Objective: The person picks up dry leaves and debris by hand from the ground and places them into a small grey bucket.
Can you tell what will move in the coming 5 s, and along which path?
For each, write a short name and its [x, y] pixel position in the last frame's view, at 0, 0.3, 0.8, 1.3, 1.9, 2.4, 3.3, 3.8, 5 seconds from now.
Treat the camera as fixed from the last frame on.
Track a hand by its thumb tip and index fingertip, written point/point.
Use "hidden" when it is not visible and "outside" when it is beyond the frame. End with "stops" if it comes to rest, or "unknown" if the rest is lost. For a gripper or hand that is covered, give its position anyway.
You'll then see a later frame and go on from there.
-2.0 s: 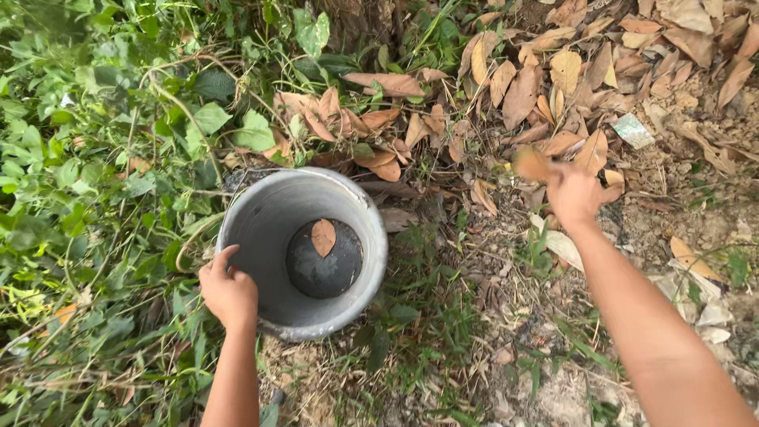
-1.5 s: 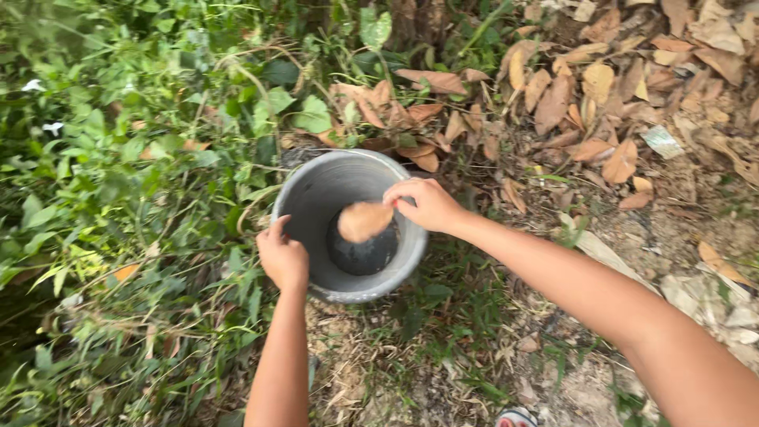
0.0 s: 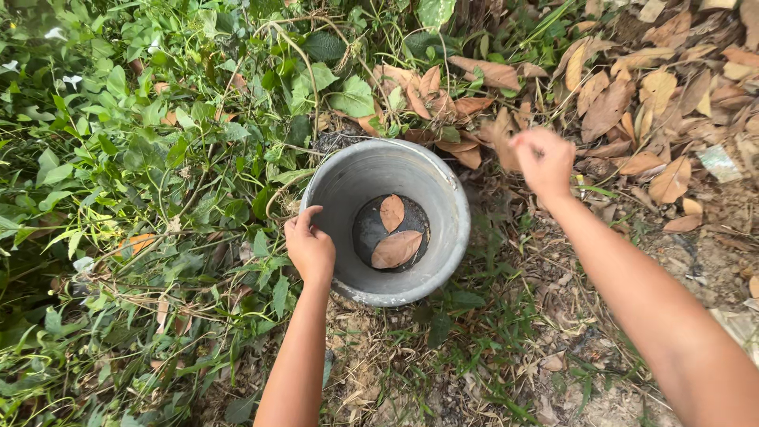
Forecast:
pale greyish-brown broad dry leaf: [504, 140] [401, 146] [390, 209] stops
narrow dark brown dry leaf: hidden hidden hidden [469, 202] [475, 125] [431, 181] [404, 228] stops
long pale dry husk with an orange leaf: [634, 263] [634, 263] [634, 263] [634, 263] [634, 263] [634, 263] [634, 263] [634, 263] outside
left hand: [313, 229]/[318, 209] [312, 227]/[316, 207] [309, 227]/[314, 202] [307, 228]/[312, 204] [308, 226]/[312, 204] [308, 227]/[312, 204] [301, 233]/[303, 203] [328, 216]/[320, 169] [334, 165]/[316, 153]
right hand: [521, 138]/[512, 141] [438, 175]/[425, 170] [480, 160]/[472, 156] [474, 213]/[468, 195] [505, 142]/[492, 130] [473, 161]/[455, 150] [590, 207]/[582, 199] [635, 231]/[628, 225] outside

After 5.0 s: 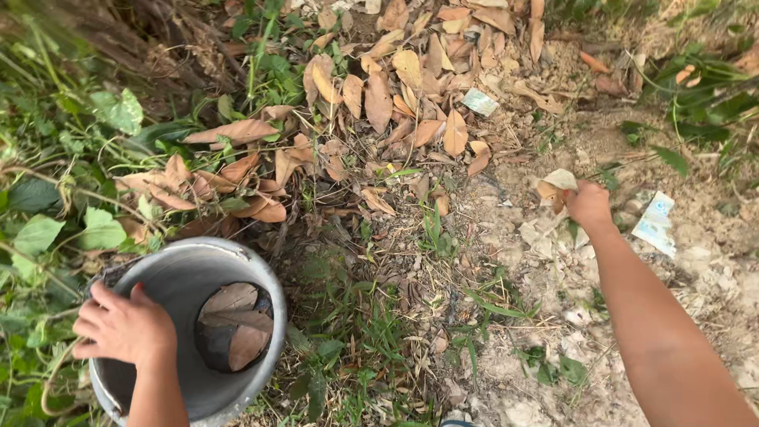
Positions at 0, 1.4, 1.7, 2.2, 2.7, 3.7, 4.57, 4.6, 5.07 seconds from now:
long pale dry husk with an orange leaf: [556, 185] [525, 171] [494, 147] [250, 214] [248, 274] stops
green vine with heart-shaped leaves: [706, 101] [706, 101] [706, 101] [706, 101] [706, 101] [706, 101] [694, 164] [680, 174] [675, 115]
left hand: [139, 294]/[105, 298] [155, 286]/[122, 285] [149, 282]/[114, 284] [137, 269]/[111, 273] [120, 268]/[109, 263] [244, 200]/[233, 191] [254, 197]/[244, 189] [255, 196]/[244, 188] [250, 195]/[236, 187]
right hand: [563, 190]/[573, 185] [548, 175]/[549, 171] [506, 151]/[508, 149] [244, 245]/[249, 222] [388, 166]/[380, 161] outside [730, 158]/[722, 154] [712, 168]/[704, 163] [666, 110]/[708, 87]

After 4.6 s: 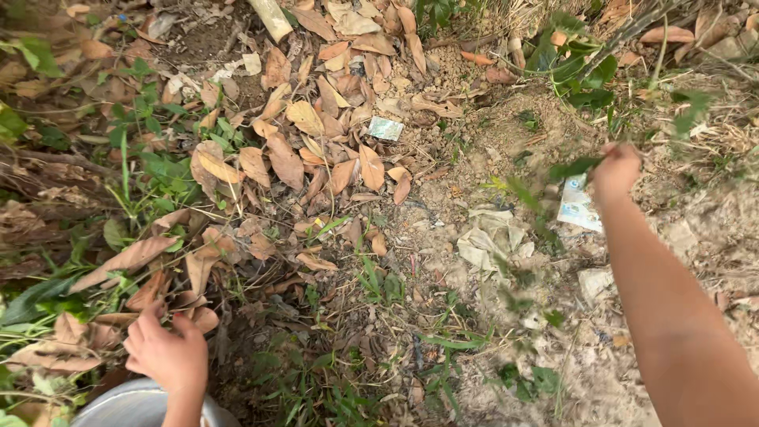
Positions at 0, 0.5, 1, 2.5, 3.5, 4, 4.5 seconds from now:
green vine with heart-shaped leaves: [587, 166] [561, 121] [567, 122] [589, 152] [563, 197] [531, 132] [597, 113]
left hand: [178, 318]/[163, 315] [171, 321]/[153, 318] [335, 229]/[340, 216] [462, 213]/[488, 201] [409, 218]/[417, 215] [516, 149]/[517, 127] [549, 165]/[552, 173]
right hand: [610, 154]/[602, 152] [552, 118]/[578, 91] [579, 107]/[576, 103] outside [655, 123]/[652, 117] [573, 76]/[572, 78] [679, 33]/[658, 38]

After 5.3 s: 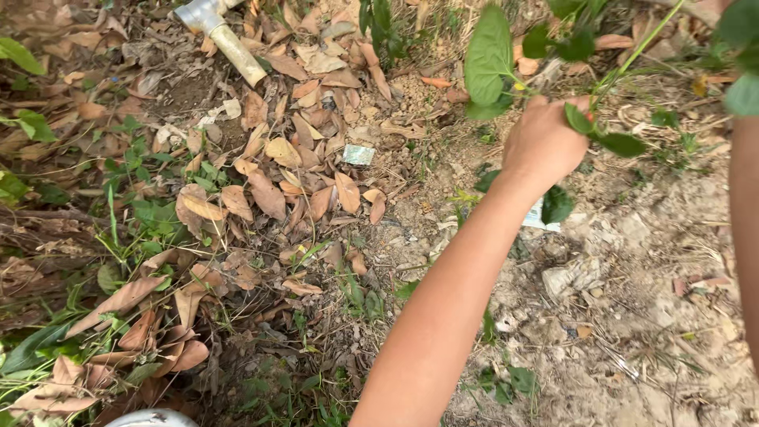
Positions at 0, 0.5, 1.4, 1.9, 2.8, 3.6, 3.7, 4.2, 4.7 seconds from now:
green vine with heart-shaped leaves: [593, 101] [560, 176] [584, 146] [524, 174] [510, 160] [439, 165] [425, 171] [509, 196] [521, 191]
left hand: [572, 124]/[583, 123] [460, 219]/[461, 214] [526, 197]/[532, 202] [419, 224]/[426, 217] [389, 196]/[402, 188] [351, 210]/[363, 197] [353, 203]/[363, 189] [497, 96]/[510, 47] [481, 129]/[491, 118]
right hand: outside outside/[660, 34] [730, 18]/[694, 30] [684, 79]/[654, 84] outside/[664, 6] [551, 46]/[537, 49] [536, 54]/[526, 56] [514, 77]/[496, 86] [549, 46]/[529, 57]

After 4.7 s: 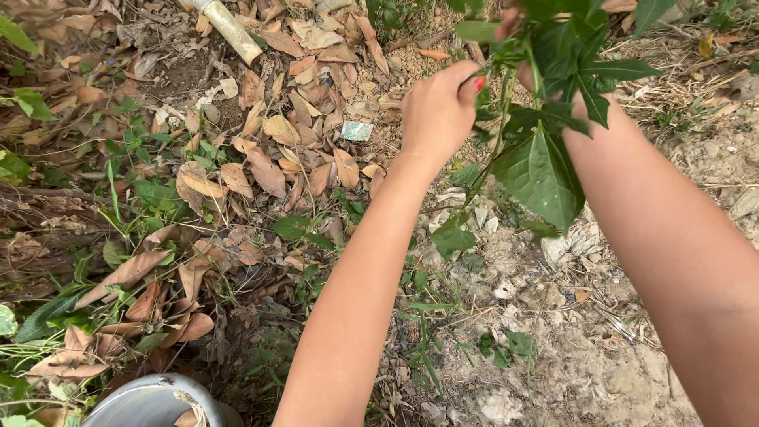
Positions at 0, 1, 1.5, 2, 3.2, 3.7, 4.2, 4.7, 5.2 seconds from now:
green vine with heart-shaped leaves: [512, 148] [527, 159] [525, 149] [486, 152] [354, 270] [311, 258] [264, 269] outside hidden
left hand: [471, 84]/[481, 73] [462, 58]/[483, 21] [477, 74]/[484, 13] unknown
right hand: outside/[519, 13] [530, 31]/[509, 45] [526, 39]/[505, 55] [526, 14]/[504, 16] [421, 241]/[409, 229] [330, 266]/[319, 258] [284, 267]/[262, 245] [292, 266]/[271, 249] [115, 359]/[86, 359]

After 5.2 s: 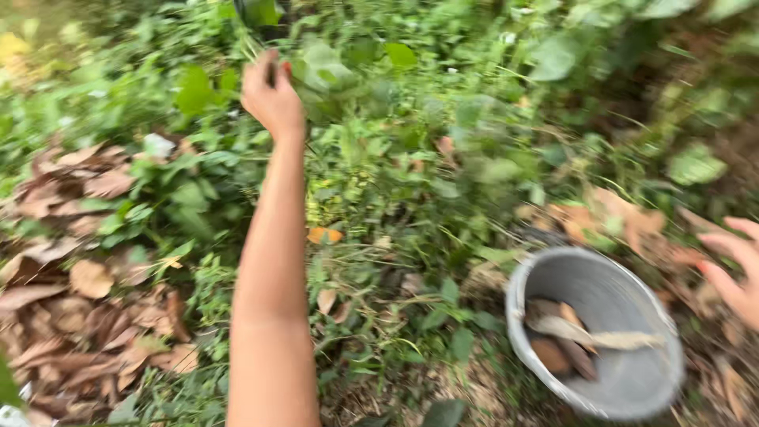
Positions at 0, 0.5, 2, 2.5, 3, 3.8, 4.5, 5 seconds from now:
green vine with heart-shaped leaves: [291, 74] [163, 114] hidden hidden hidden hidden hidden hidden
handful of dry leaf debris with a green sprig: hidden hidden outside outside outside [654, 332] [612, 334] [612, 334]
left hand: [278, 64]/[273, 53] [227, 112]/[205, 106] [573, 253]/[595, 219] [575, 257]/[595, 224] [578, 260]/[597, 228] [578, 260]/[596, 228] [584, 262]/[609, 230] [581, 260]/[605, 230]
right hand: [703, 263]/[708, 241] [729, 245]/[735, 227] outside outside outside [662, 349]/[674, 322] outside outside

